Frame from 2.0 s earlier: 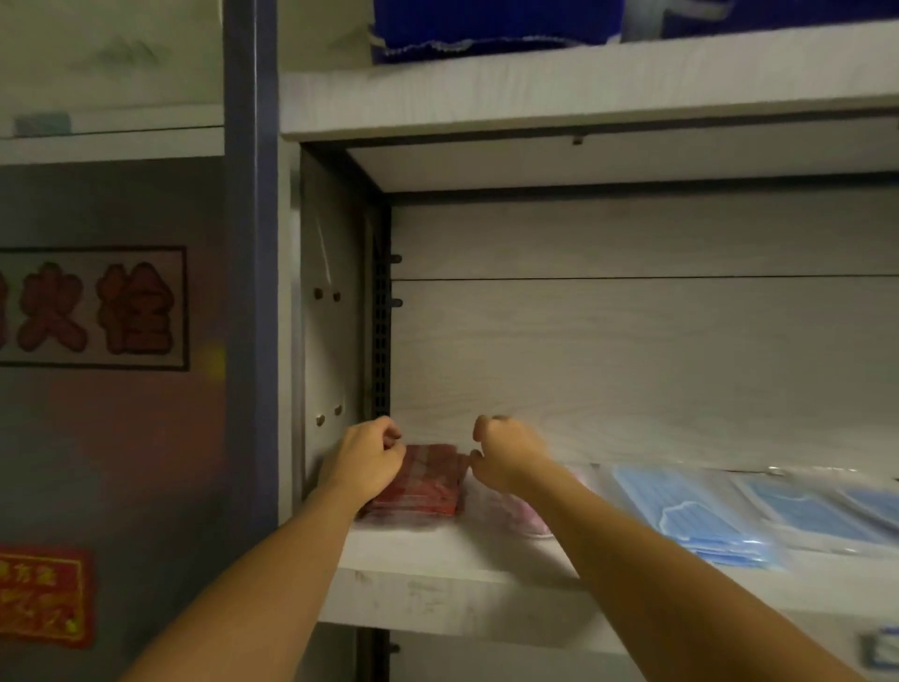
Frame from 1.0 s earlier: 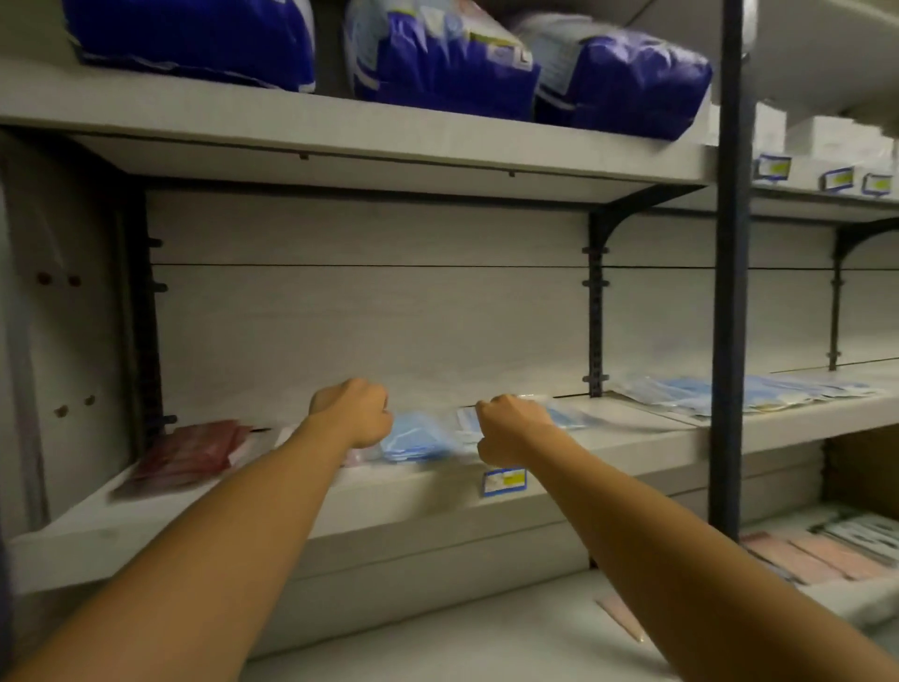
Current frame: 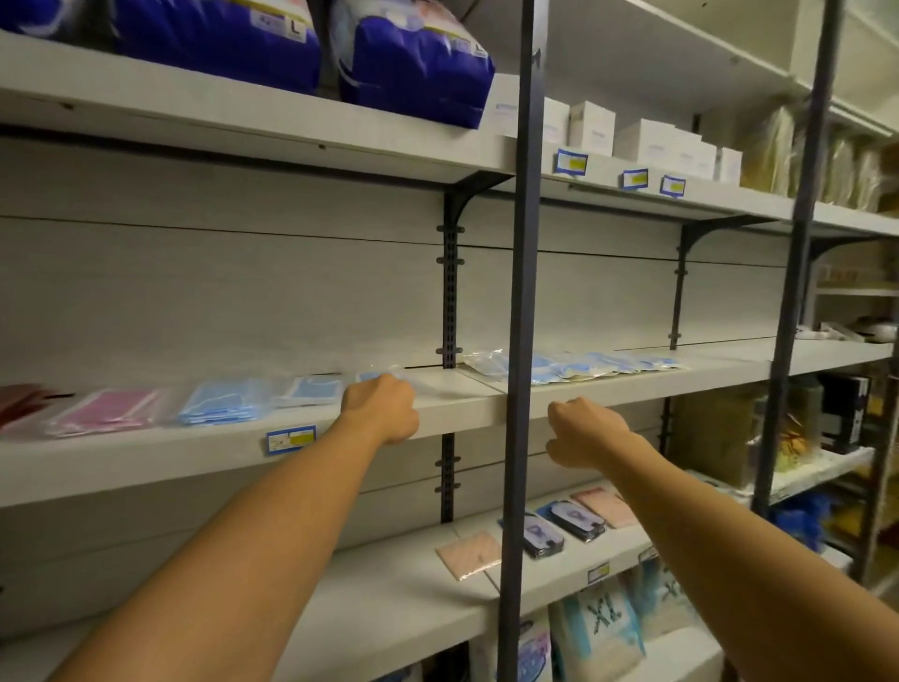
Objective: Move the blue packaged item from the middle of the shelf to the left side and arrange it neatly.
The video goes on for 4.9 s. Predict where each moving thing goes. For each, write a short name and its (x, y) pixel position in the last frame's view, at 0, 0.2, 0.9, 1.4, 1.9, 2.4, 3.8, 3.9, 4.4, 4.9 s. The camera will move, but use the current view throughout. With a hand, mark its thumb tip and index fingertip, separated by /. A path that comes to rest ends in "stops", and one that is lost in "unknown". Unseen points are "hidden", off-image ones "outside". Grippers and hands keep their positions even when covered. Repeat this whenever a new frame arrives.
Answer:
blue patterned mask in clear bag: hidden hidden (528, 359) (528, 359) (528, 359) (528, 359) (485, 373) (486, 372) (487, 368) (490, 359)
blue patterned mask in clear bag: hidden hidden hidden hidden (568, 354) (568, 354) (537, 345) stops
left hand: (400, 405)/(399, 409) (414, 394)/(414, 399) (507, 369)/(496, 377) (552, 386)/(541, 397) (576, 376)/(564, 384) (527, 350)/(522, 355) (498, 358)/(472, 348) (497, 360)/(476, 344) (482, 348)/(478, 346) (480, 335)/(476, 331)
right hand: (547, 440)/(553, 428) (560, 437)/(563, 426) (615, 398)/(615, 392) (625, 378)/(621, 376) (628, 369)/(620, 362) (584, 348)/(577, 345) (547, 344)/(534, 326) (548, 343)/(538, 322) (548, 341)/(542, 328) (543, 336)/(542, 324)

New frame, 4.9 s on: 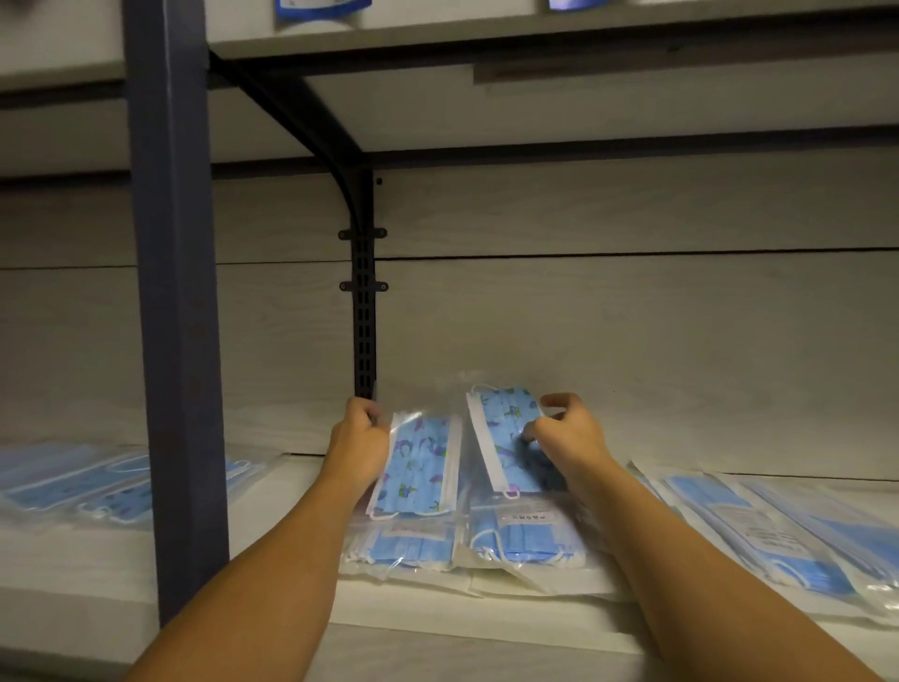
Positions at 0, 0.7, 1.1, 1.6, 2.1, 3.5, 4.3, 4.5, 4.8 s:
blue patterned mask in clear bag: (417, 464) (403, 474) (338, 494) outside outside outside (79, 393) (88, 386) (79, 399)
blue patterned mask in clear bag: (511, 440) (499, 468) (454, 468) (226, 504) outside (86, 418) (194, 412) (193, 419) (204, 456)
left hand: (380, 419)/(381, 411) (391, 450)/(374, 426) (309, 440)/(282, 417) outside outside outside (82, 384)/(112, 374) (96, 373)/(120, 358) (98, 383)/(115, 368)
right hand: (531, 432)/(544, 405) (494, 450)/(492, 450) (460, 445)/(456, 431) (248, 481)/(260, 466) outside (84, 407)/(112, 398) (193, 399)/(211, 398) (190, 406)/(214, 404) (199, 445)/(215, 438)

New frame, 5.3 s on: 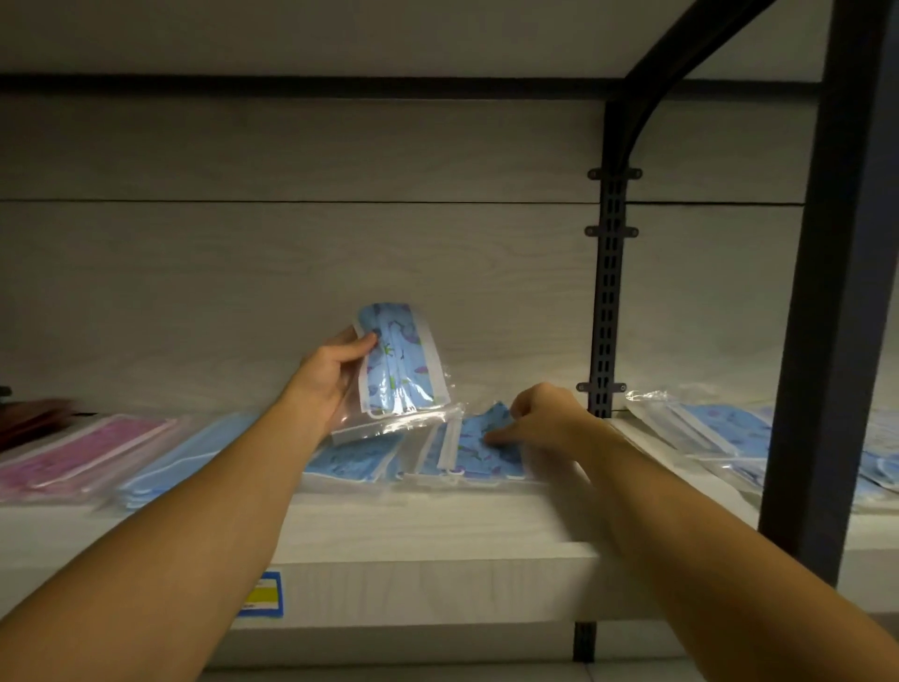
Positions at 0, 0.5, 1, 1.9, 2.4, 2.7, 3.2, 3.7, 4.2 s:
blue patterned mask in clear bag: (399, 363) (448, 414) (472, 439) (489, 450) stops
blue patterned mask in clear bag: (479, 443) (504, 450) hidden hidden hidden hidden hidden hidden hidden
left hand: (380, 342)/(395, 327) (432, 397)/(422, 375) (464, 423)/(423, 371) (417, 402)/(413, 395) (457, 427)/(454, 420) (504, 470)/(495, 465) (720, 637)/(682, 610) outside (895, 483)/(878, 471)
right hand: (481, 438)/(512, 433) (557, 413)/(554, 416) (556, 417)/(547, 423) (537, 414)/(547, 399) (627, 472)/(620, 434) (689, 530)/(677, 478) outside outside outside

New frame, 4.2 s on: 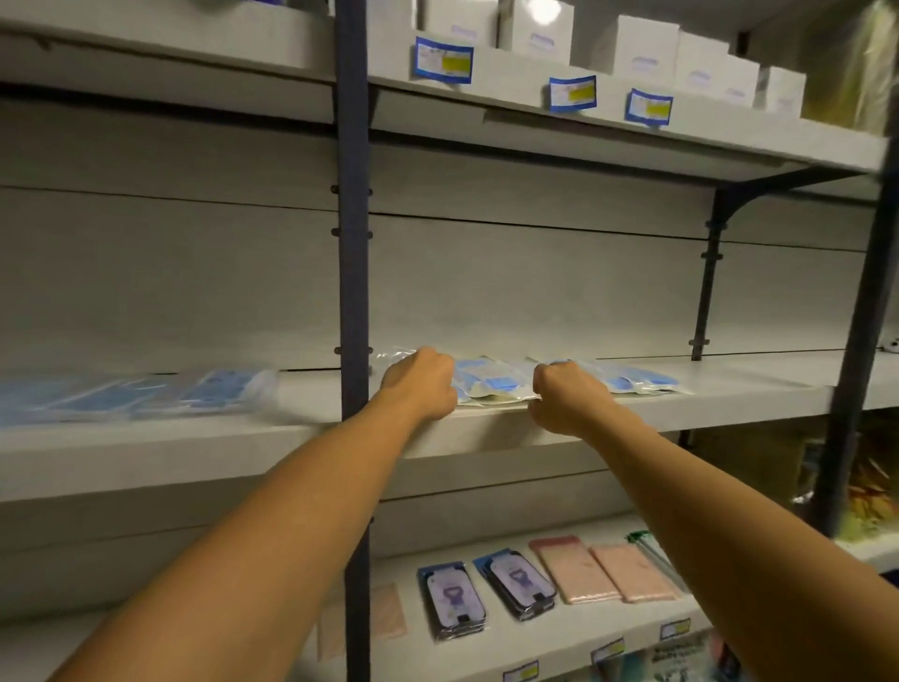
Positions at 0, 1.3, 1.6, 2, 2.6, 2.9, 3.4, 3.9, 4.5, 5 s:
blue patterned mask in clear bag: hidden (414, 373) (411, 376) (408, 359) (369, 323) (376, 315) (399, 324) (443, 317) (368, 307) (158, 357)
blue patterned mask in clear bag: hidden hidden hidden hidden (414, 372) (435, 337) (457, 343) (484, 340) (446, 316) (349, 333)
left hand: (436, 386)/(441, 382) (416, 364)/(379, 363) (382, 355)/(374, 347) (400, 349)/(361, 328) (351, 315)/(339, 322) (354, 311)/(349, 319) (391, 324)/(372, 312) (430, 312)/(426, 298) (326, 299)/(328, 295) (89, 353)/(44, 343)
right hand: (540, 399)/(542, 392) (455, 352)/(451, 344) (461, 349)/(457, 344) (461, 352)/(457, 351) (431, 371)/(432, 372) (456, 328)/(451, 317) (464, 352)/(459, 343) (480, 335)/(481, 328) (445, 313)/(442, 306) (348, 326)/(349, 316)

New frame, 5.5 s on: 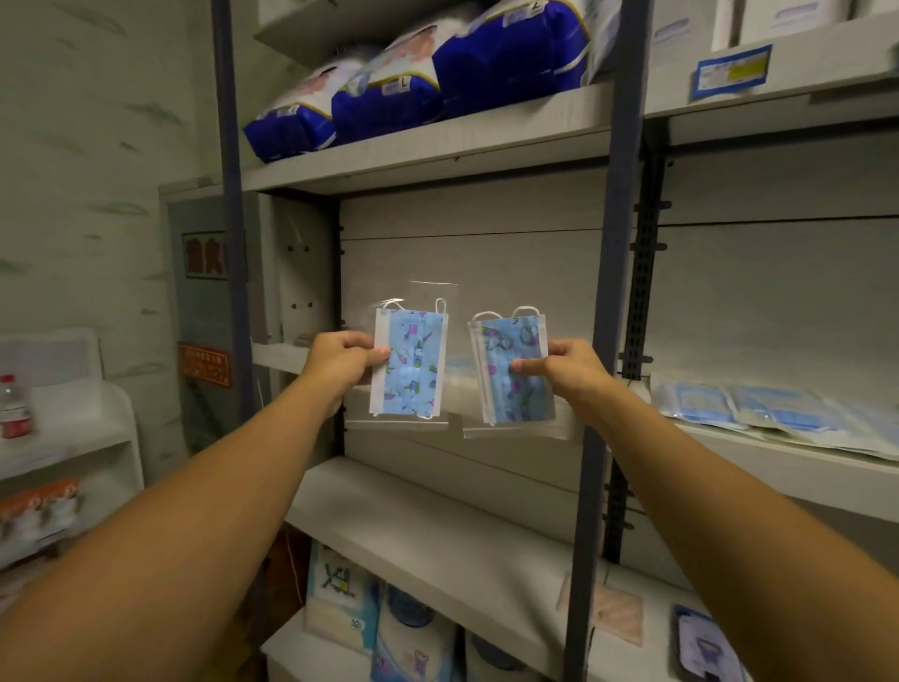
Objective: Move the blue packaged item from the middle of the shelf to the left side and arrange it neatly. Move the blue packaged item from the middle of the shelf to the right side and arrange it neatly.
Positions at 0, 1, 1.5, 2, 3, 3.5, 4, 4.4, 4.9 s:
blue patterned mask in clear bag: (410, 363) (411, 303) (449, 301) (500, 320) (523, 367) hidden hidden hidden hidden
blue patterned mask in clear bag: (513, 370) (472, 293) (507, 282) (559, 273) (556, 287) (526, 351) (514, 368) stops
left hand: (386, 353)/(378, 345) (395, 303)/(394, 294) (433, 300)/(434, 292) (486, 317)/(482, 313) (511, 348)/(500, 328) (468, 336)/(467, 318) (456, 340)/(455, 325) (428, 343)/(435, 336) (422, 359)/(432, 353)
right hand: (511, 365)/(516, 356) (465, 293)/(470, 288) (501, 279)/(510, 272) (551, 269)/(555, 266) (546, 283)/(550, 277) (517, 344)/(532, 338) (517, 353)/(540, 330) (503, 358)/(516, 351) (497, 384)/(508, 369)

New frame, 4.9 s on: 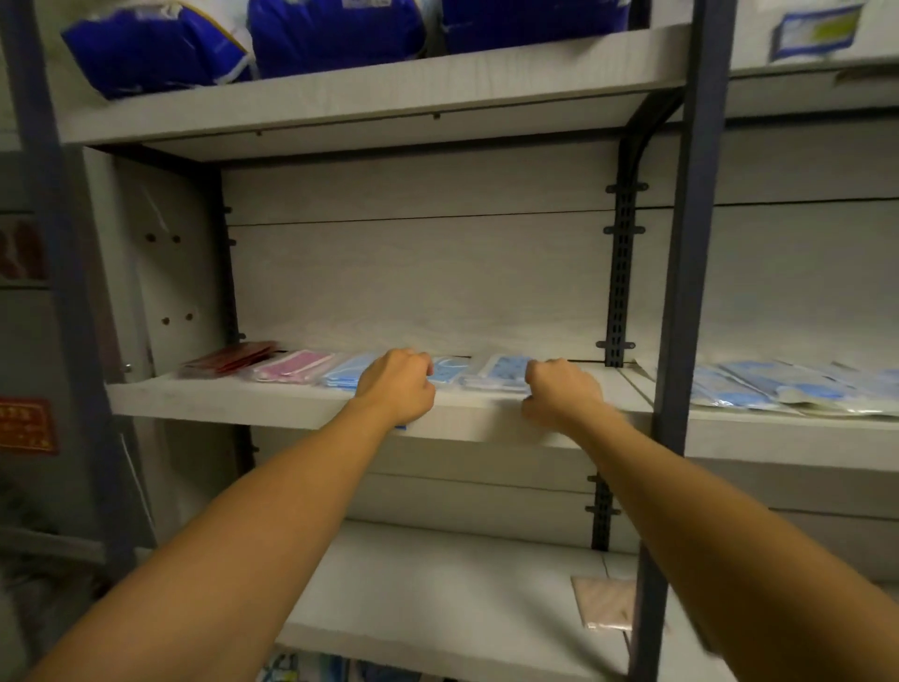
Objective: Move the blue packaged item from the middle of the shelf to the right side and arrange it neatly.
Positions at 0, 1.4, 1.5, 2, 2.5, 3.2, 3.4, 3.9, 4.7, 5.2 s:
labelled pack of plain blue masks: hidden hidden hidden hidden (745, 388) (745, 388) (742, 383) (739, 385) (726, 366) (780, 312)
labelled pack of plain blue masks: hidden (787, 382) (787, 382) (787, 382) (787, 382) (787, 382) (787, 382) (777, 383) (779, 370) (835, 328)
left hand: (421, 377)/(427, 367) (799, 411)/(795, 420) (804, 410)/(800, 414) (782, 383)/(783, 387) (757, 346)/(752, 352) (737, 376)/(672, 359) (720, 376)/(672, 365) (715, 380)/(661, 361) (689, 364)/(655, 351) (739, 319)/(707, 307)
right hand: (531, 397)/(535, 376) outside outside outside outside (892, 357)/(896, 357) (844, 351)/(860, 357) (784, 373)/(807, 372) (783, 372)/(792, 367) (831, 334)/(832, 333)

